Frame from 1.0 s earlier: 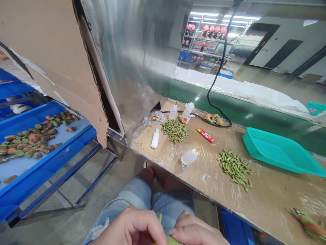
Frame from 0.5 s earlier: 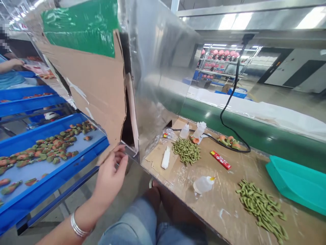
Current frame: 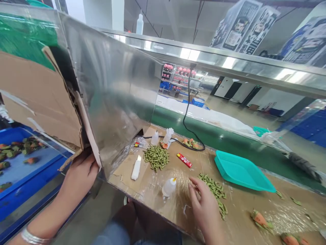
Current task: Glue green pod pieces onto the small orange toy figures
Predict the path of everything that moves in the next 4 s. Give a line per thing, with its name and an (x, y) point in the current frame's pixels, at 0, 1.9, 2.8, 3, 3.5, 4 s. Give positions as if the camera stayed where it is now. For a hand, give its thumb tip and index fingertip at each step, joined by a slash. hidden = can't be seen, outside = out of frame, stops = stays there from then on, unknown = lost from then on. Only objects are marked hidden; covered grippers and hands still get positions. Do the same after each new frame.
left hand: (98, 158)/(102, 160) (97, 164)/(102, 164) stops
right hand: (189, 184)/(188, 179) (184, 172)/(183, 178) (185, 172)/(183, 179) stops

